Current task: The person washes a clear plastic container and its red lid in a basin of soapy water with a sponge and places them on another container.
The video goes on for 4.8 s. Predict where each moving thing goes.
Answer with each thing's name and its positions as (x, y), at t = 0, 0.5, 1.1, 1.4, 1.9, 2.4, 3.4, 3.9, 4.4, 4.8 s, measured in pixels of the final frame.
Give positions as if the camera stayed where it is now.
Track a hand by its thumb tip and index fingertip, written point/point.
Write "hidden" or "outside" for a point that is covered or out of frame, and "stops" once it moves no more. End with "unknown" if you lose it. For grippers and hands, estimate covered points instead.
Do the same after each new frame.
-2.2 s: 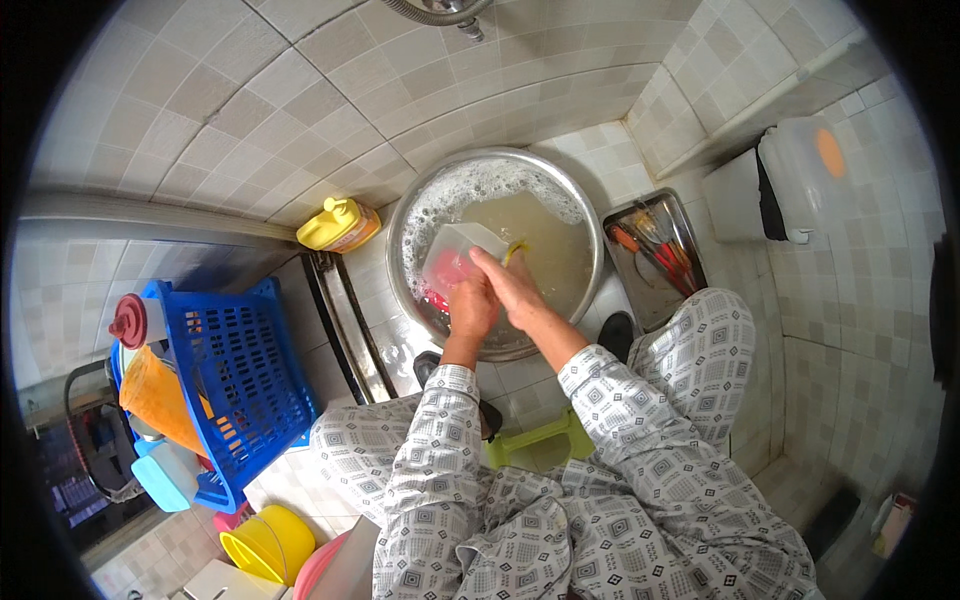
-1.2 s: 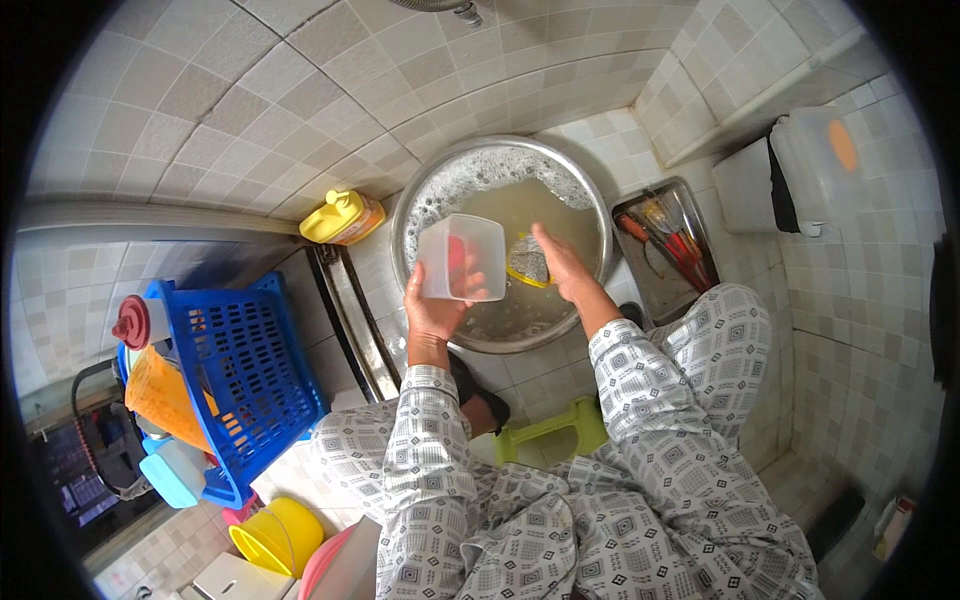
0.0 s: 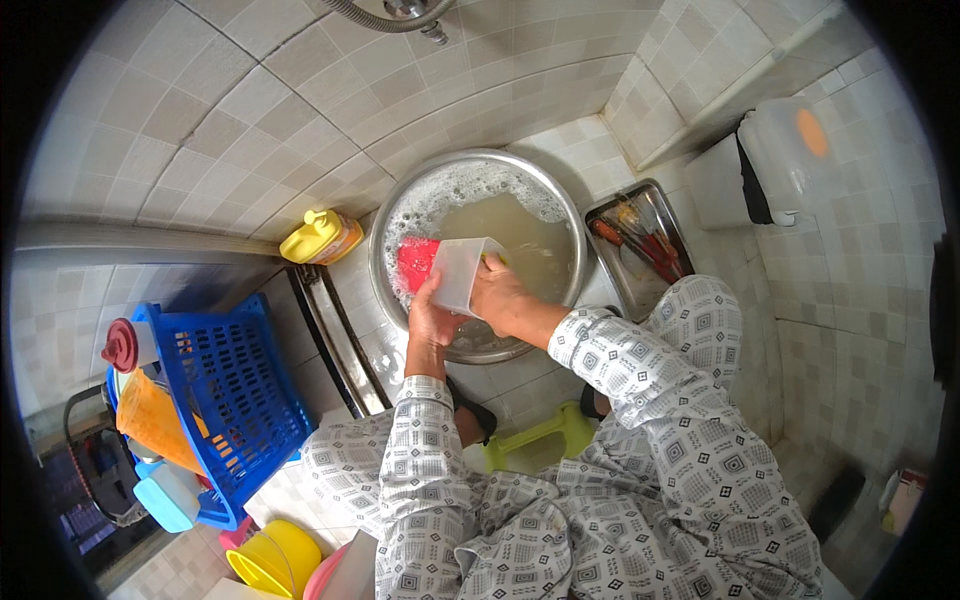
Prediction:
clear plastic container: (466, 274) (473, 279) (480, 280) (471, 273) (482, 282) (461, 271) (479, 272) (477, 272) (462, 271) (448, 284)
yellow and silver scrub sponge: (495, 262) (482, 275) (464, 293) (454, 302) (463, 294) (471, 287) (526, 268) (524, 289) stops
left hand: (432, 270)/(454, 261) (436, 276)/(462, 263) (443, 276)/(463, 270) (428, 275)/(453, 268) (448, 276)/(469, 268) (422, 276)/(442, 260) (443, 279)/(465, 266) (492, 290)/(446, 259) (453, 273)/(444, 269) (428, 296)/(467, 276)
right hand: (495, 318)/(466, 278) (466, 341)/(441, 285) (466, 345)/(463, 303) (441, 329)/(440, 306) (467, 345)/(483, 295) (448, 286)/(440, 273) (516, 258)/(512, 248) (518, 270)/(511, 265) stops

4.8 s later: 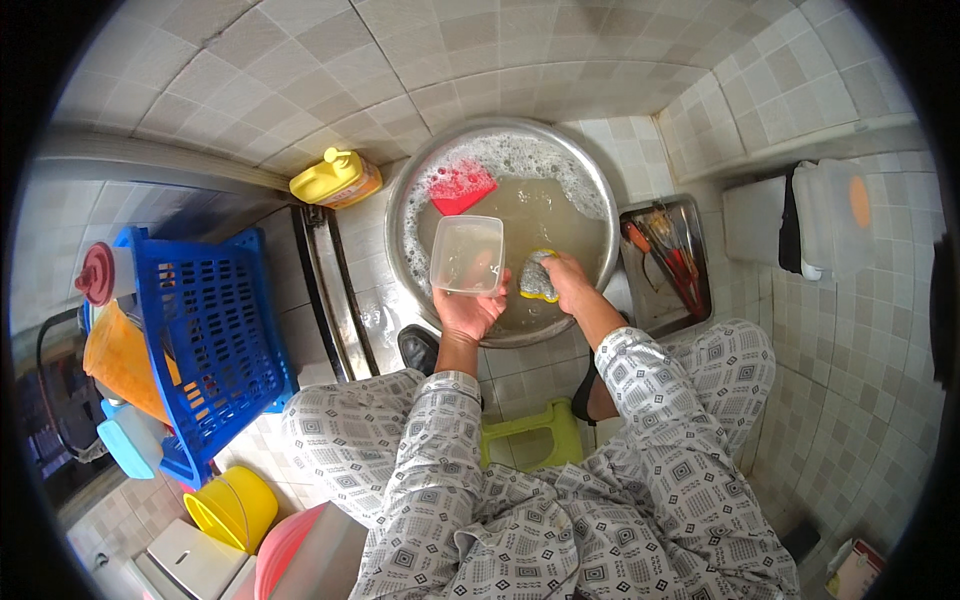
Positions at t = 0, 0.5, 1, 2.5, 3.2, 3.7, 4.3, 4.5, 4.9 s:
clear plastic container: (468, 255) (475, 238) (468, 194) (496, 254) (583, 218) (646, 161) (647, 140) (639, 138) (635, 139)
yellow and silver scrub sponge: (540, 276) (534, 269) (535, 269) (508, 285) stops
left hand: (444, 264)/(490, 251) (460, 250)/(455, 225) (476, 235)/(411, 174) (433, 218)/(480, 210) (426, 193)/(446, 191) (458, 291)/(437, 263) (447, 274)/(426, 252) stops
right hand: (540, 259)/(532, 256) (537, 244)/(527, 241) (532, 253)/(526, 248) (518, 271)/(519, 186) (592, 268)/(624, 181) (655, 226)/(716, 137) (660, 216)/(724, 117) stops

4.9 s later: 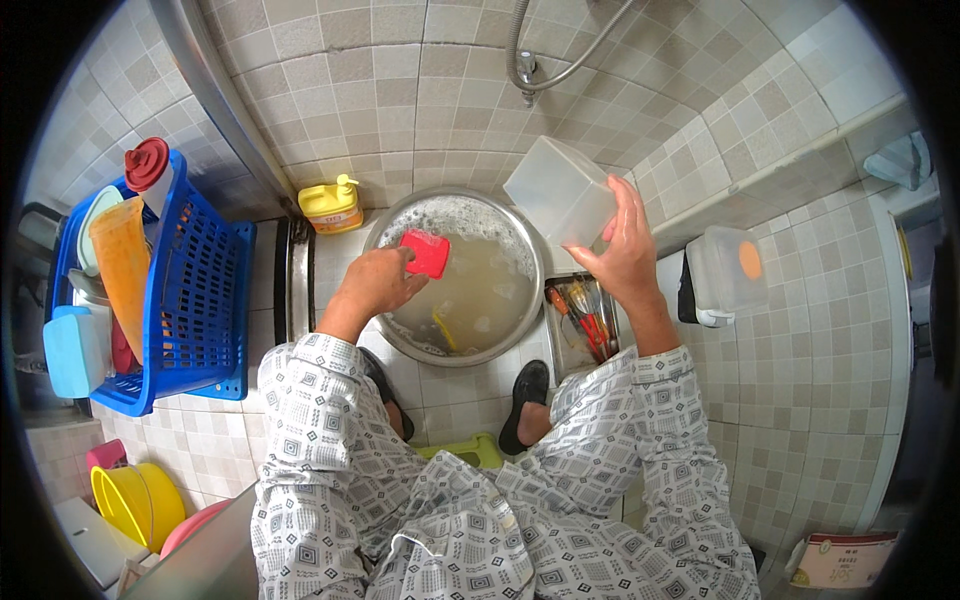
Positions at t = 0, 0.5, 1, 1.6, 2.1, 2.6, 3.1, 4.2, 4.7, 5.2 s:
clear plastic container: (561, 192) (525, 223) (490, 219) (506, 234) (535, 235) (564, 213) (563, 210) (483, 270) (513, 237) (451, 225)
left hand: (423, 280)/(409, 261) (444, 235)/(442, 236) (431, 216)/(445, 207) (441, 213)/(437, 207) (384, 198)/(378, 193) (394, 205)/(391, 198) (416, 220)/(414, 207) (488, 306)/(501, 276) (460, 245)/(452, 227) (433, 211)/(446, 224)
right hand: (570, 244)/(613, 179) (549, 268)/(572, 195) (516, 271)/(543, 192) (510, 246)/(547, 207) (540, 241)/(580, 205) (620, 189)/(561, 219) (623, 188)/(557, 220) (511, 256)/(499, 256) (567, 209)/(518, 240) (498, 236)/(475, 253)

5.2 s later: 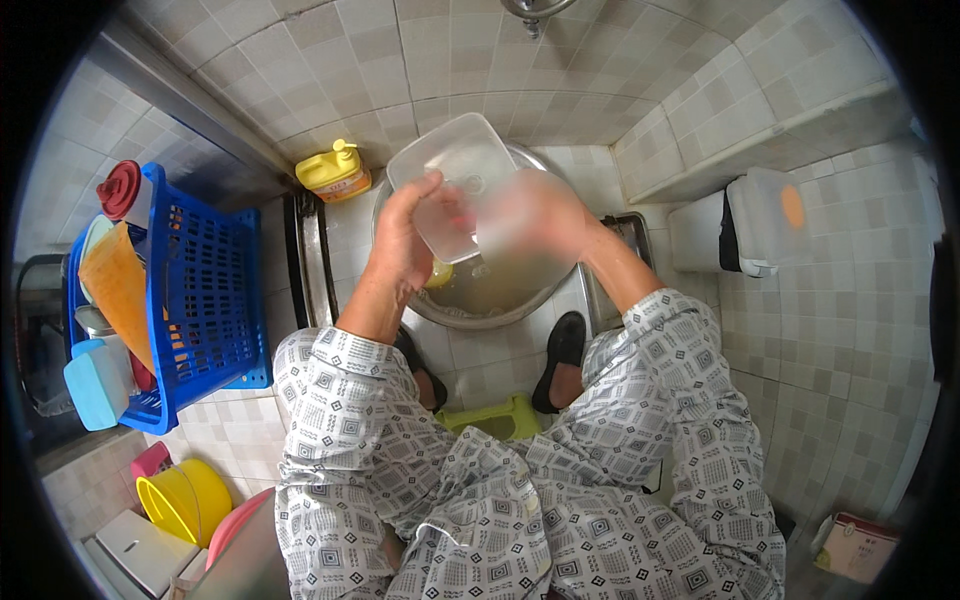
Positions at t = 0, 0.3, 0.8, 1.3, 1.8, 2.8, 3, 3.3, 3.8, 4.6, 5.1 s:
clear plastic container: (456, 183) (412, 161) (415, 160) (433, 162) (443, 159) (447, 160) (445, 157) (445, 164) (468, 199) (478, 191) (484, 195)
yellow and silver scrub sponge: (438, 271) (438, 271) (419, 263) (472, 245) (529, 227) (520, 245) (502, 248) (519, 217) (480, 179) (501, 187) (494, 171)
left hand: (431, 171)/(452, 182) (379, 154)/(390, 160) (377, 144)/(386, 157) (404, 165)/(397, 144) (417, 157)/(406, 142) (421, 158)/(410, 144) (427, 160)/(417, 143) (434, 170)/(401, 147) (451, 217)/(424, 157) (451, 238)/(435, 151) (464, 228)/(462, 167)
right hand: (516, 186)/(493, 207) (460, 271)/(457, 268) (441, 272)/(439, 268) (499, 231)/(490, 216) (522, 211)/(527, 211) (513, 229)/(514, 246) (505, 236)/(507, 249) (523, 211)/(526, 196) (461, 210)/(461, 187) (456, 219)/(450, 203) (460, 202)/(460, 170)

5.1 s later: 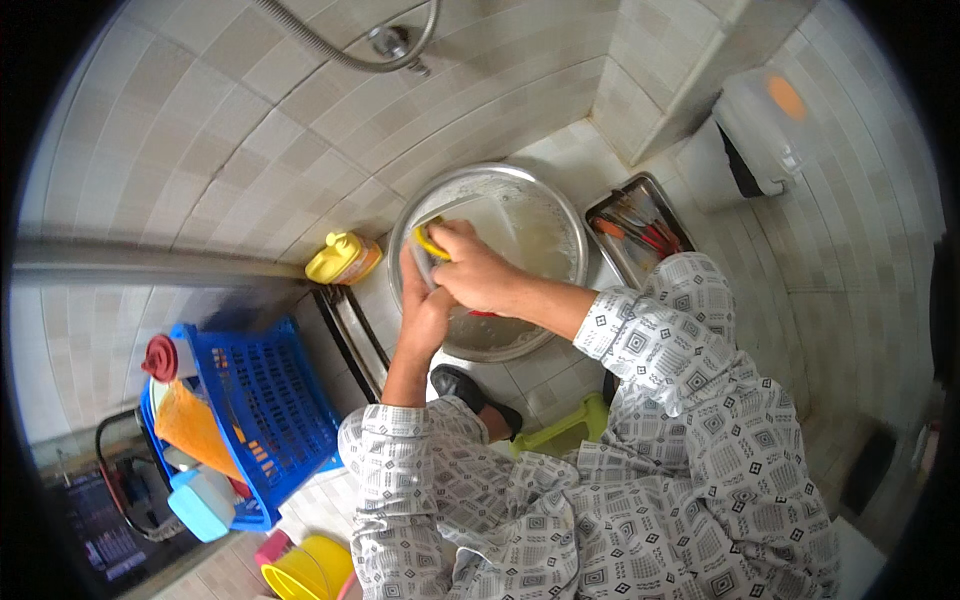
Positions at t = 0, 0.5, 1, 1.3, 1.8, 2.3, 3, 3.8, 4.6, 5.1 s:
clear plastic container: (465, 243) (482, 237) (497, 257) (498, 264) (476, 288) (469, 270) (466, 261) (485, 293) (468, 272) (483, 294)
yellow and silver scrub sponge: (430, 249) (474, 247) (481, 280) (485, 297) (490, 323) (449, 279) (457, 248) hidden (442, 285) (480, 320)
left hand: (458, 283)/(436, 224) (472, 267)/(425, 215) (493, 269)/(464, 222) (498, 279)/(472, 234) (470, 274)/(446, 245) (449, 281)/(433, 231) (460, 269)/(416, 218) (468, 293)/(458, 248) (439, 272)/(433, 241) (466, 290)/(451, 256)
right hand: (446, 259)/(436, 226) (462, 255)/(444, 243) (484, 292)/(480, 277) (488, 292)/(488, 282) (450, 301)/(441, 306) (437, 277)/(425, 273) (443, 248)/(426, 243) (502, 310)/(491, 290) (451, 312)/(428, 298) (477, 310)/(472, 307)

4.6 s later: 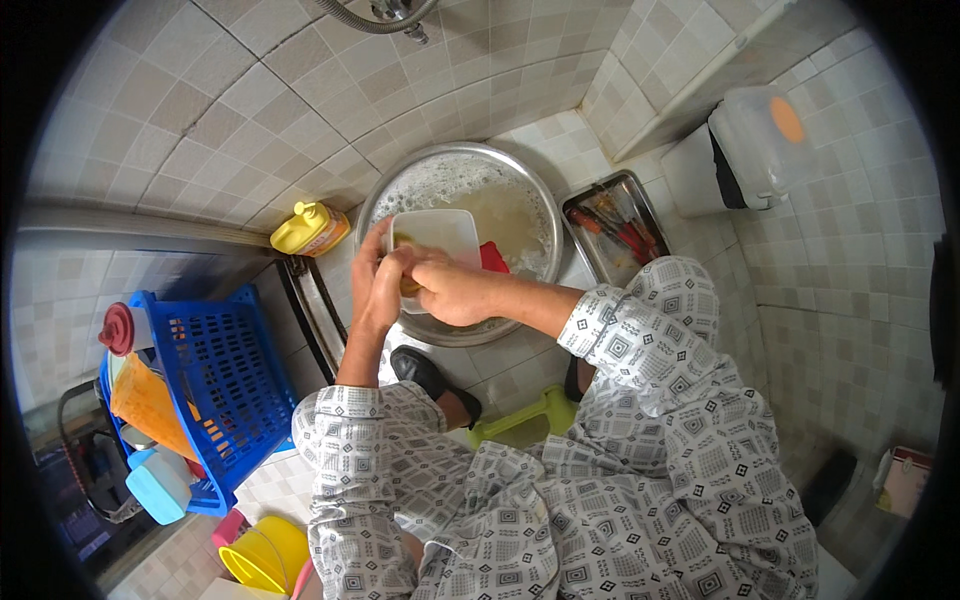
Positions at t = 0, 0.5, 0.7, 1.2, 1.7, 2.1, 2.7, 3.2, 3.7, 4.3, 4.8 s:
clear plastic container: (435, 255) (449, 279) (449, 280) (401, 243) (414, 247) (445, 274) (358, 247) (367, 243) (380, 246) (388, 233) (399, 242)
yellow and silver scrub sponge: (406, 267) (444, 306) (459, 321) (420, 296) (444, 224) (436, 262) (484, 306) (482, 242) (491, 237) (498, 235) (495, 210)
left hand: (405, 254)/(401, 220) (432, 274)/(418, 237) (425, 279)/(410, 229) (376, 251)/(360, 214) (381, 241)/(370, 218) (430, 269)/(408, 236) (335, 249)/(317, 218) (326, 247)/(316, 203) (332, 252)/(331, 199) (343, 238)/(352, 214) (368, 239)/(348, 218)
right hand: (415, 296)/(392, 280) (441, 295)/(436, 292) (436, 298)/(426, 300) (420, 275)/(400, 270) (444, 219)/(431, 204) (450, 287)/(442, 280) (511, 292)/(502, 297) (503, 241)/(506, 240) (490, 230)/(509, 226) (487, 216)/(508, 221) (483, 193)/(487, 197)

